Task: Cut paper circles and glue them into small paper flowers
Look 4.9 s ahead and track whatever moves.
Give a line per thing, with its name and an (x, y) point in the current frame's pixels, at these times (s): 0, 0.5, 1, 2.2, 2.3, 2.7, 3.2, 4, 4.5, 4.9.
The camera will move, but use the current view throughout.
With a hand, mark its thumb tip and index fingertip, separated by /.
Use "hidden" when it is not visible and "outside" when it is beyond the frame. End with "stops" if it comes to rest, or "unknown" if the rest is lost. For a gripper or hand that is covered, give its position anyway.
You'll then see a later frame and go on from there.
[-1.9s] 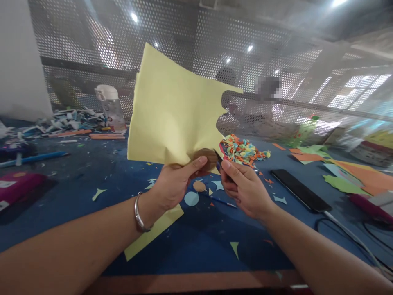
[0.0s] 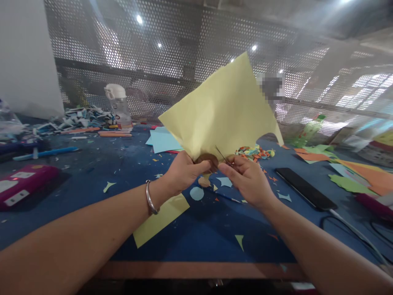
large yellow paper sheet with scalloped cutouts: (224, 111) (226, 113) (224, 106) (247, 118) (249, 121) (257, 129) (261, 135) (257, 140) (252, 145) (252, 150)
large brown cardboard circle template: (207, 162) (210, 158) (205, 153) (210, 160) (210, 160) (209, 161) (209, 159) (210, 161) (210, 162) (210, 164)
left hand: (215, 164)/(219, 161) (219, 156)/(218, 159) (214, 151)/(214, 152) (219, 161)/(219, 164) (218, 161)/(218, 164) (218, 162)/(214, 166) (218, 163)/(212, 159) (218, 165)/(218, 163) (217, 168)/(214, 168) (215, 170)/(215, 171)
right hand: (219, 163)/(221, 169) (223, 160)/(221, 166) (225, 156)/(226, 173) (227, 158)/(233, 177) (226, 158)/(232, 177) (227, 159)/(232, 178) (226, 158)/(233, 176) (228, 159)/(233, 177) stops

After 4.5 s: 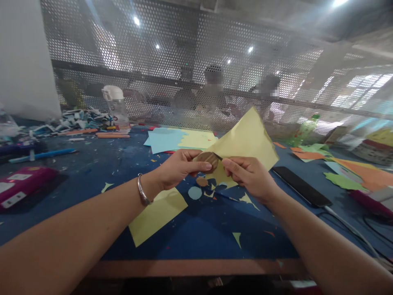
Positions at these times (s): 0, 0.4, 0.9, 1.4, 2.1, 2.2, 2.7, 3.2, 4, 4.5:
large yellow paper sheet with scalloped cutouts: (247, 143) (247, 149) (249, 151) (249, 152) (247, 153) (247, 153) (209, 157) stops
left hand: (214, 167)/(212, 167) (212, 169)/(212, 170) (211, 170)/(214, 167) (211, 172)/(217, 168) (207, 176)/(214, 177) (207, 177)/(213, 178) (206, 180)/(219, 179) (220, 162)/(219, 163) (214, 161)/(216, 162) (217, 163)/(214, 167)
right hand: (224, 159)/(230, 177) (224, 160)/(231, 178) (224, 162)/(232, 179) (224, 163)/(232, 180) (222, 165)/(233, 181) (221, 166)/(233, 182) (219, 162)/(223, 175) (218, 163)/(223, 166) (223, 156)/(226, 174) (222, 158)/(229, 176)

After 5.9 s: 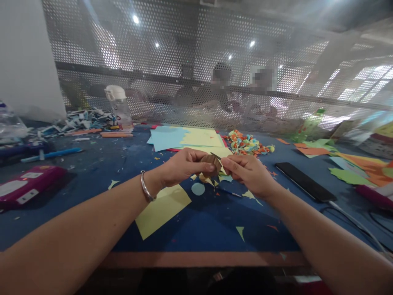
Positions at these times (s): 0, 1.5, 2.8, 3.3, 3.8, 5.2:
large yellow paper sheet with scalloped cutouts: (210, 153) (210, 162) (215, 163) (215, 166) stops
large brown cardboard circle template: (211, 166) (191, 189) stops
small dark scissors: (219, 159) (239, 156) (243, 155) (244, 153) (248, 148) (246, 149)
left hand: (218, 169)/(215, 174) (190, 154)/(180, 156) (193, 163)/(189, 159) (193, 153)/(188, 150) (200, 155)/(193, 153) (197, 165)/(194, 145)
right hand: (222, 160)/(231, 176) (235, 143)/(239, 157) (236, 159)/(242, 163) (237, 156)/(243, 161) (239, 149)/(248, 157) (241, 152)/(245, 154)

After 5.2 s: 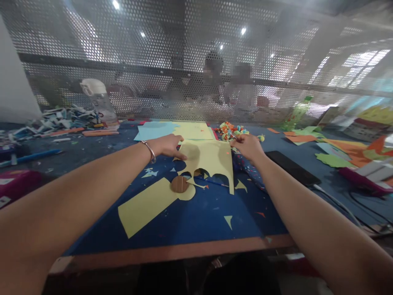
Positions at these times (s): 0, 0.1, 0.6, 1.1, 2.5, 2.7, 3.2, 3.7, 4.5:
large yellow paper sheet with scalloped cutouts: (208, 158) (208, 158) (206, 148) hidden (156, 136) stops
large brown cardboard circle template: (179, 184) (179, 184) (179, 184) (179, 184) (171, 158) (171, 157) (171, 157) hidden hidden
small dark scissors: (236, 140) (235, 140) (245, 129) (239, 130) (218, 145) (215, 164) (217, 170) (210, 176) hidden
yellow paper circle: (188, 193) (188, 193) (188, 193) (188, 193) (188, 193) (188, 193) (187, 192) (192, 168) (193, 162)
left hand: (187, 160)/(183, 140) (187, 160)/(184, 140) (185, 139)/(183, 139) unknown
right hand: (231, 143)/(235, 146) (229, 144)/(233, 144) (235, 132)/(240, 131) (232, 137)/(236, 137) (215, 152)/(221, 152) (213, 167)/(218, 165) (215, 174)/(222, 172) (208, 170)/(210, 162) (202, 166)/(200, 168)

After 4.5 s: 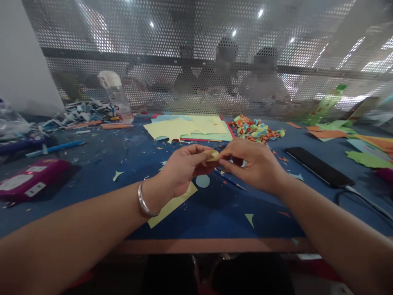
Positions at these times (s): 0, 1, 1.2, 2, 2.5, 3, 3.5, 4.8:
left hand: (216, 154)/(212, 153) (223, 158)/(212, 153) (222, 157)/(209, 149) (218, 156)/(202, 148) (223, 159)/(205, 147) (219, 155)/(204, 144) (221, 154)/(205, 147) (221, 160)/(211, 147)
right hand: (223, 161)/(220, 163) (217, 162)/(225, 157) (219, 161)/(225, 158) (219, 158)/(225, 153) (217, 157)/(221, 159) (218, 156)/(222, 157) (218, 161)/(223, 160) (223, 159)/(229, 162)

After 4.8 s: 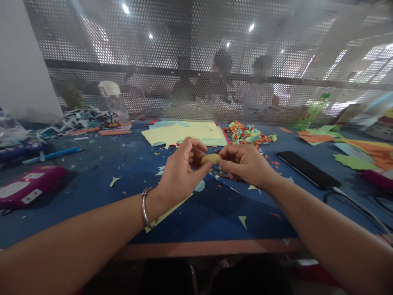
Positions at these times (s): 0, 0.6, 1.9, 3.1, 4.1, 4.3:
yellow paper circle: (211, 159) (211, 165) (203, 159) (209, 160) (207, 164) (208, 164)
left hand: (214, 165)/(205, 153) (201, 170)/(200, 157) (210, 157)/(205, 161) (218, 164)/(214, 165) (221, 169)/(212, 170) (220, 168)/(211, 171)
right hand: (216, 164)/(222, 166) (219, 169)/(224, 170) (212, 168)/(209, 169) (211, 164)/(215, 166) stops

